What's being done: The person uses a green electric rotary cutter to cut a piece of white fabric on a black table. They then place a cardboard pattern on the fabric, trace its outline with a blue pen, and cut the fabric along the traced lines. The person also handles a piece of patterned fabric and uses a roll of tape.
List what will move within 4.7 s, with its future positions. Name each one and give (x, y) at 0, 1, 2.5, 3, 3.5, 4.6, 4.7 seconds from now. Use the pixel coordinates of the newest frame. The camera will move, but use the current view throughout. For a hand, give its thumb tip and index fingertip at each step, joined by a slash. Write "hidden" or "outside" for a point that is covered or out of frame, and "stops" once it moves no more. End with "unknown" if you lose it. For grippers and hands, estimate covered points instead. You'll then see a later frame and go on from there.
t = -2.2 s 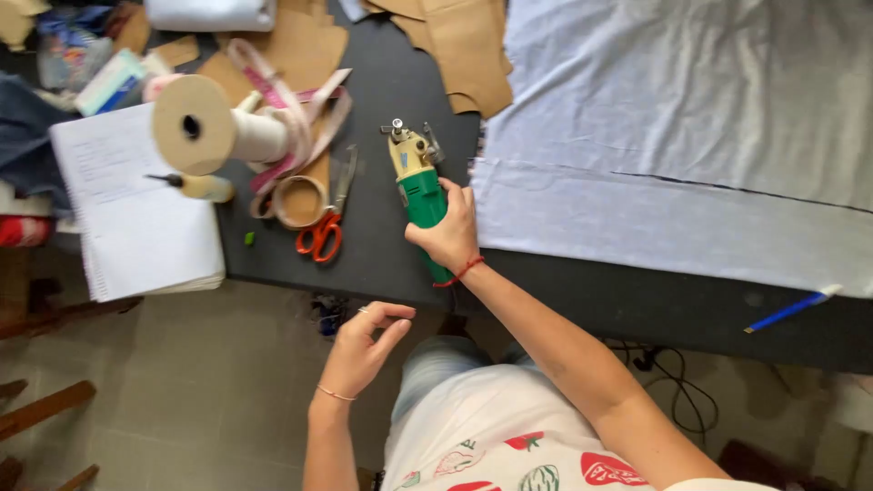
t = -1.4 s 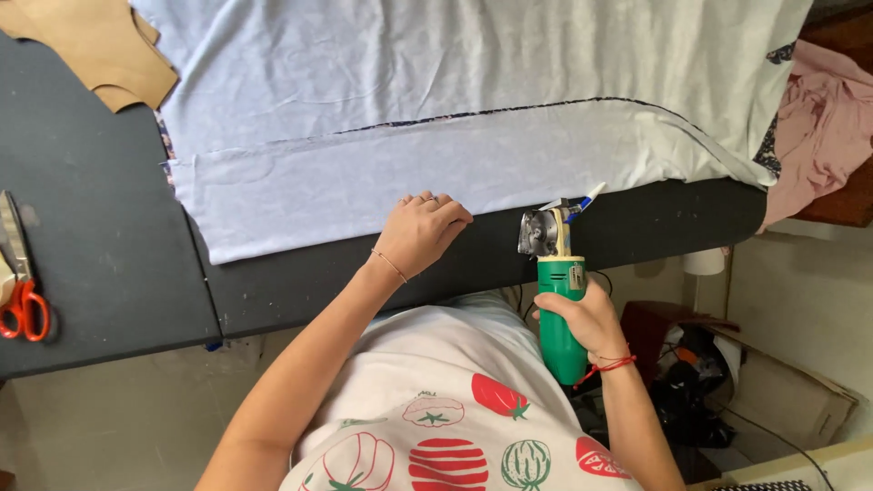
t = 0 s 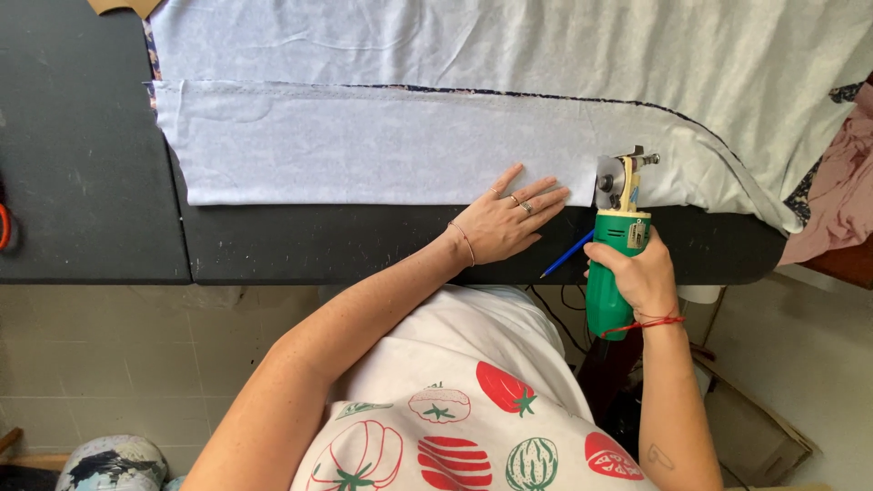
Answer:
green electric rotary cutter: (618, 240) (687, 139) (520, 92) (434, 79) (356, 73) (285, 53) (286, 58)
left hand: (539, 235)/(566, 204) (509, 176)/(528, 162) (277, 160)/(270, 140) (236, 168)/(199, 139) (232, 168)/(193, 138) (231, 179)/(245, 161) (229, 179)/(243, 162)
right hand: (569, 249)/(605, 233) (683, 178)/(682, 137) (527, 130)/(516, 94) (443, 121)/(434, 78) (368, 112)/(364, 72) (316, 76)/(296, 50) (315, 80)/(299, 52)

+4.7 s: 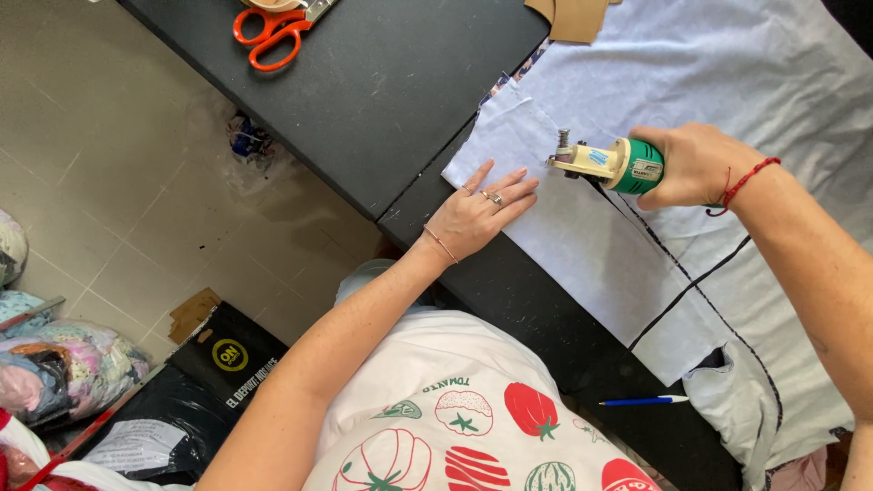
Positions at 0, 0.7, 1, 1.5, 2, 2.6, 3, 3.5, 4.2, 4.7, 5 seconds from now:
green electric rotary cutter: (632, 166) (593, 177) (571, 155) (549, 187) (427, 271) (447, 240) (461, 218) (434, 204) (445, 184) (499, 247) (627, 388)
small white fabric scrap: hidden hidden hidden hidden hidden hidden (446, 144) (448, 140) (362, 129) hidden hidden
left hand: (509, 198)/(533, 197) (475, 175)/(483, 150) (475, 177)/(484, 150) (442, 166)/(466, 150) (440, 163)/(438, 155) (444, 153)/(433, 156) (440, 141)/(429, 141) (435, 134)/(427, 132) (322, 122)/(317, 122) (229, 170)/(227, 158) (427, 264)/(400, 269)
right hand: (644, 202)/(639, 169) (578, 218)/(597, 178) (549, 200)/(577, 164) (517, 209)/(552, 182) (389, 270)/(433, 275) (409, 242)/(450, 246) (423, 216)/(468, 222) (418, 169)/(440, 217) (400, 162)/(441, 182) (463, 248)/(497, 244) (601, 392)/(624, 371)

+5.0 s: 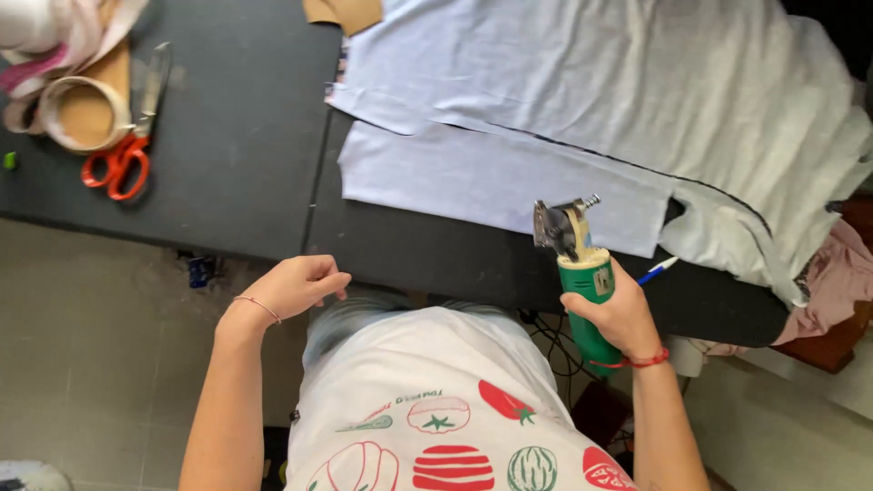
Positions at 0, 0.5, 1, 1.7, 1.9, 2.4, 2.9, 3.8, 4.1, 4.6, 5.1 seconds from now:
green electric rotary cutter: (587, 280) (718, 313) (717, 286) (656, 254) (652, 251) (623, 241) (588, 230) (564, 229) (592, 251) (589, 259) (654, 273)
navy patterned garment piece with white reverse: (502, 184) (497, 189) (402, 170) (428, 173) stops
narrow white fabric scrap: hidden hidden hidden hidden hidden hidden hidden (529, 267) (379, 326) hidden hidden
long white fabric offcut strip: (511, 138) (511, 138) (511, 138) (511, 138) (511, 138) (511, 138) (511, 138) (511, 138) (511, 138) (511, 138) (489, 143)
left hand: (345, 277)/(321, 295) (380, 179)/(342, 179) (251, 155)/(212, 149) (575, 282)/(589, 268) (574, 285)/(587, 267) (570, 284)/(584, 267) (571, 282)/(583, 264) (565, 307)/(564, 293) (348, 342)/(360, 328) (237, 297)/(240, 281) (573, 167)/(575, 145)
right hand: (566, 297)/(578, 267) (695, 328)/(702, 300) (705, 306)/(701, 280) (645, 279)/(641, 239) (640, 274)/(637, 236) (614, 267)/(611, 224) (582, 255)/(576, 209) (574, 248)/(547, 209) (582, 264)/(585, 239) (573, 268)/(582, 244) (615, 282)/(634, 274)

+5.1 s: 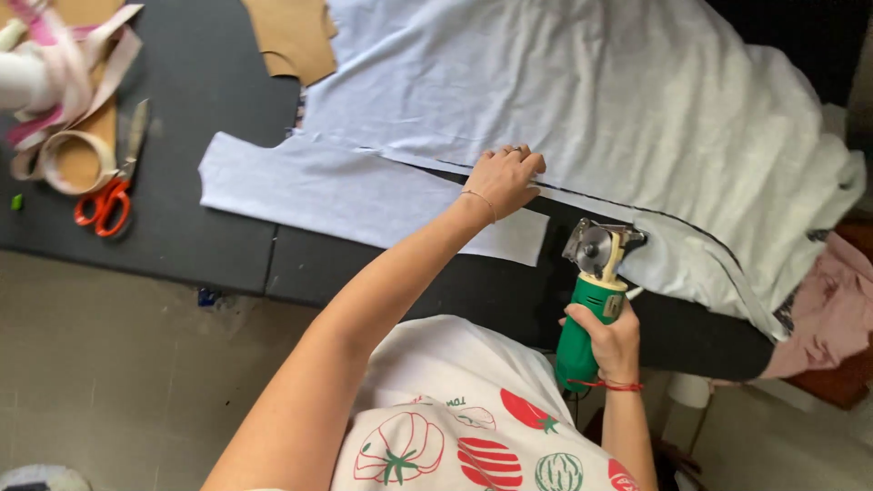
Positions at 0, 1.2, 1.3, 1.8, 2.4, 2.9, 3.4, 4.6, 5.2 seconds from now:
green electric rotary cutter: (593, 300) (617, 267) (588, 269) (373, 262) (456, 288) (556, 264) (482, 291) stops
navy patterned garment piece with white reverse: (368, 195) (368, 195) (368, 195) (368, 195) (368, 195) (400, 196) (380, 198) (374, 121) (388, 124)
long white fabric offcut strip: (457, 166) (338, 181) (271, 224) (143, 335) hidden hidden hidden hidden hidden
left hand: (533, 191)/(533, 170) (321, 226)/(291, 232) (228, 291)/(221, 309) (115, 354)/(99, 352) (185, 191)/(173, 181) (229, 150)/(208, 143) (214, 179)/(229, 173) (186, 140)/(177, 131) (176, 219)/(173, 217)
right hand: (563, 308)/(585, 299) (598, 273)/(625, 257) (575, 275)/(595, 258) (410, 254)/(432, 223) (465, 288)/(509, 284) (544, 265)/(592, 282) (452, 224)/(465, 193) (488, 203)/(506, 203) (483, 242)/(489, 237)

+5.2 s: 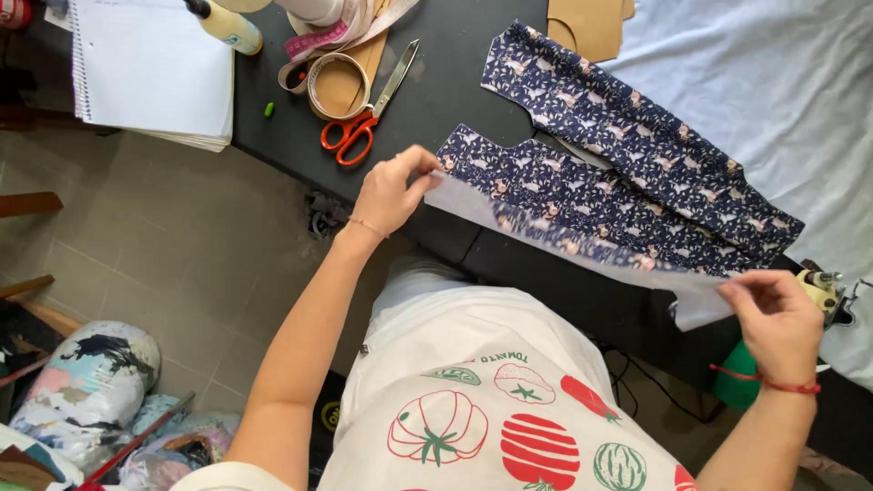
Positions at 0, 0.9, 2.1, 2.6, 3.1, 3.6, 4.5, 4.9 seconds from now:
green electric rotary cutter: (764, 348) (774, 338) (430, 284) (408, 268) (421, 257) (443, 239) (456, 202) (448, 196)
second navy patterned garment piece with white reverse: (580, 232) (585, 212) (598, 203) stops
left hand: (438, 177)/(436, 174) (448, 150)/(449, 128) (424, 219)/(432, 197) (420, 217)/(429, 199) (421, 216)/(429, 198) (421, 218)/(431, 198) (413, 217)/(424, 208) (413, 214)/(422, 203)
right hand: (724, 284)/(735, 281) (804, 289)/(845, 284) (425, 279)/(477, 290) (413, 257)/(458, 275) (423, 248)/(469, 262) (440, 241)/(488, 242) (464, 215)/(494, 195) (453, 210)/(483, 185)

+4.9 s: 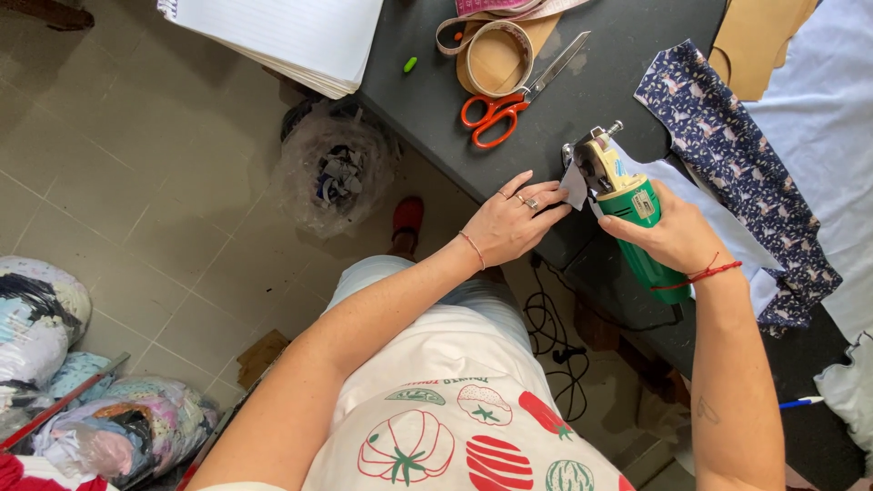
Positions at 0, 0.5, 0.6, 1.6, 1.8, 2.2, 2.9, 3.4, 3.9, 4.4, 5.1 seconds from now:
green electric rotary cutter: (632, 211) (627, 206) (625, 206) (793, 380) (865, 384) outside stops
navy patterned garment piece with white reverse: (742, 161) (742, 161) (742, 161) (742, 161) (740, 186) (727, 188) (763, 194) (695, 254) (696, 242) (654, 224) (661, 225)
second navy patterned garment piece with white reverse: (712, 229) (712, 229) (712, 229) (712, 229) (712, 229) (712, 229) (712, 229) (712, 229) (712, 229) (770, 307) (834, 316)
small white fabric corner scrap: (574, 185) (575, 187) (566, 210) hidden hidden hidden hidden hidden hidden hidden hidden
left hand: (552, 217)/(567, 208) (550, 218)/(566, 204) (536, 232)/(556, 226) (639, 148)/(653, 115) (663, 83)/(652, 42) (678, 73)/(657, 52) (792, 96)/(806, 75) (585, 174)/(624, 181) (605, 177)/(587, 160) stops
right hand: (605, 222)/(625, 201) (601, 218)/(619, 195) (598, 217)/(625, 200) (761, 366)/(804, 385) (822, 371)/outside (853, 350)/outside outside (845, 353)/(835, 342) outside (769, 301)/(782, 307) (734, 293)/(758, 300)

